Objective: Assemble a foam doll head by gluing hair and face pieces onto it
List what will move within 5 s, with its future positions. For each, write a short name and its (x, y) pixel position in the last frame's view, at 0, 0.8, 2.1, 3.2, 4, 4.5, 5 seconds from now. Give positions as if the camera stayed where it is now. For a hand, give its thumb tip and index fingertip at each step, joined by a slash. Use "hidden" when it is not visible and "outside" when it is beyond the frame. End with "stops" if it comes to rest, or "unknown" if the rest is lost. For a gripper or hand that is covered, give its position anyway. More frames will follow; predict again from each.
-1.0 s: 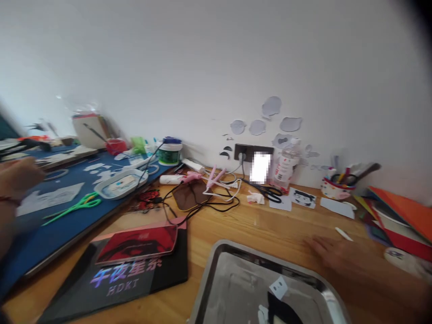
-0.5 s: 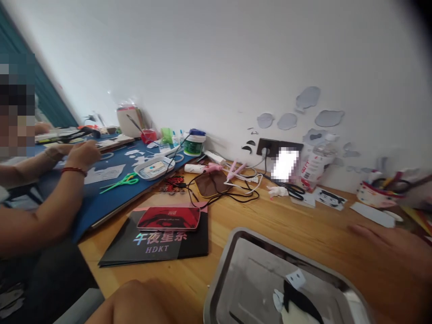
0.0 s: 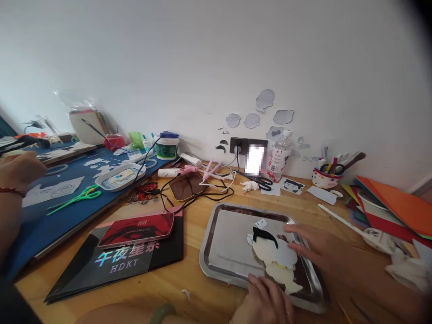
cream foam doll head with black hair: (265, 247) (291, 215) hidden (272, 244) stops
white foam cutout: (286, 256) (304, 231) hidden hidden hidden hidden (292, 247)
small white paper scraps: (250, 239) (253, 234) (234, 216) (228, 226) (232, 206) (266, 221) (301, 196)
left hand: (272, 295)/(270, 283) (258, 262)/(256, 257) (233, 213)/(238, 214) (233, 219)/(236, 219) (229, 205)/(232, 201) (262, 218)/(267, 220) (261, 216)/(266, 220)
right hand: (291, 243)/(282, 230) (299, 217)/(307, 229) unknown

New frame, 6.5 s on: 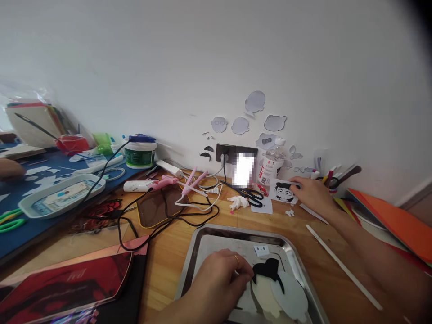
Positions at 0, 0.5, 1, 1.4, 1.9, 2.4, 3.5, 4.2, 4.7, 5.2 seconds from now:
printed cartoon face paper: (284, 193) (279, 190) (276, 194) (278, 195) (276, 188) (274, 190) (276, 206) stops
Hello Kitty foam cutout: hidden hidden hidden hidden hidden hidden (315, 194) (294, 189) (287, 187) (287, 186)
left hand: (246, 276)/(255, 280) (247, 281)/(257, 285) (247, 280)/(256, 282) (245, 279)/(255, 283) (247, 281)/(257, 287) (249, 282)/(258, 287) (249, 287)/(256, 296) (248, 289)/(256, 298) (244, 287)/(254, 293) (243, 289)/(253, 292)
right hand: (295, 186)/(289, 183) (288, 185)/(284, 182) (283, 189)/(279, 186) (282, 199)/(280, 189) (281, 182)/(281, 180) (271, 197)/(271, 195) (324, 201)/(324, 197) (300, 196)/(300, 194) (292, 191)/(294, 189) (293, 190)/(296, 187)

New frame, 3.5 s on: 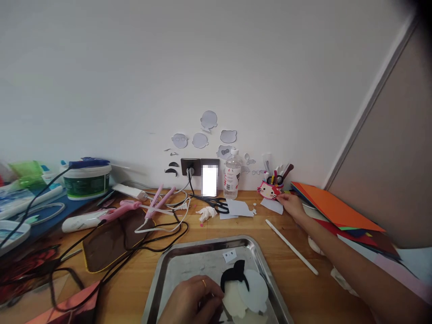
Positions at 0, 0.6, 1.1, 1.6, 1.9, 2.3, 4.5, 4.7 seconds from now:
Hello Kitty foam cutout: (269, 191) (254, 189) (249, 188) (248, 188) (248, 191) (248, 194) (249, 186) (249, 186)
left hand: (215, 297)/(223, 303) (215, 299)/(223, 306) (211, 299)/(221, 301) (211, 301)/(222, 300) (212, 301)/(222, 302) (215, 301)/(224, 300) (225, 305)/(230, 302) outside
right hand: (276, 195)/(276, 192) (260, 195)/(259, 192) (254, 191)/(255, 189) (254, 190)/(255, 187) (254, 190)/(256, 187) (255, 196)/(255, 192) (256, 201)/(253, 198) unknown

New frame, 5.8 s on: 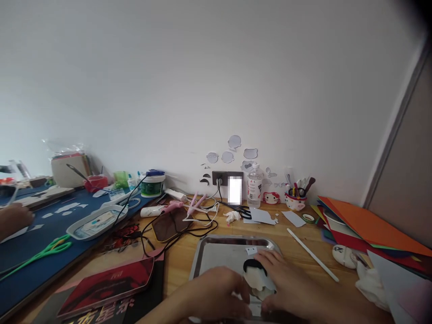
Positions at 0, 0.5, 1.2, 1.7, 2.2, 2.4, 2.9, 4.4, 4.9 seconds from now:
cream foam doll head with black hair: (254, 273) (263, 248) (246, 254) (248, 258) (250, 260) (249, 260) (245, 256) (219, 247) (220, 248)
white foam cutout: (274, 265) (276, 257) (257, 269) (259, 290) (259, 290) (259, 290) (259, 290) hidden hidden
cream foam cutout with red and yellow decoration: hidden hidden (260, 245) (255, 287) (254, 269) stops
left hand: (247, 313)/(248, 304) (245, 292)/(243, 277) (237, 249)/(236, 247) (242, 248)/(240, 248) (245, 250)/(244, 251) (244, 250)/(243, 251) (238, 245)/(238, 246) (225, 236)/(222, 236) (227, 238)/(224, 239)
right hand: (270, 308)/(254, 257) (271, 248)/(264, 247) (254, 247)/(249, 249) (252, 256)/(254, 242) (274, 232)/(269, 230) (261, 247)/(258, 226) (257, 234)/(254, 225) (230, 201)/(232, 195) (239, 201)/(235, 198)

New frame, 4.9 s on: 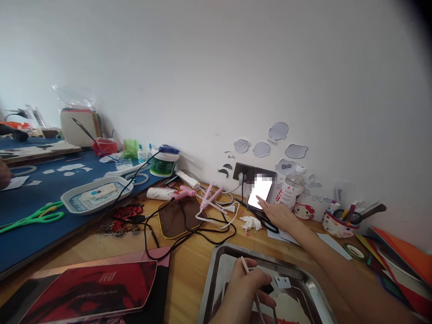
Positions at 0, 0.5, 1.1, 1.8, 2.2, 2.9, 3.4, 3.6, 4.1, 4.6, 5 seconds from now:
cream foam doll head with black hair: (250, 281) (251, 282) (254, 282) (256, 281) (257, 281) stops
left hand: (268, 275)/(254, 265) (269, 279)/(258, 268) (273, 287)/(262, 273) (274, 294)/(264, 277) (278, 296)/(265, 278) (278, 300)/(267, 281) (278, 303)/(268, 282) (277, 302)/(268, 282) (277, 301)/(268, 282) (280, 304)/(269, 284) (279, 304)/(268, 284)
right hand: (267, 209)/(260, 202) (268, 211)/(263, 208) (270, 208)/(265, 204) (266, 210)/(263, 208) (271, 209)/(268, 208) (274, 210)/(272, 209) (271, 211)/(267, 210) (269, 214)/(261, 211) (266, 212)/(256, 205) (273, 210)/(265, 207) (271, 212)/(265, 210)

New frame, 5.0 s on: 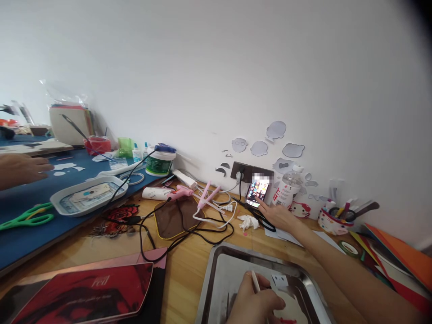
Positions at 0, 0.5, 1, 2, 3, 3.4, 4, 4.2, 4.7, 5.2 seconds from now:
cream foam doll head with black hair: (257, 283) (256, 284) (256, 283) (260, 275) (266, 282) (268, 285) (269, 288) stops
right hand: (268, 211)/(263, 209) (269, 208)/(263, 206) (266, 211)/(262, 209) (258, 266)/(268, 288) (263, 208)/(261, 203) (257, 193)/(258, 188) (262, 206)/(258, 204) (266, 207)/(260, 204) (267, 209)/(261, 207) (277, 226)/(269, 221)

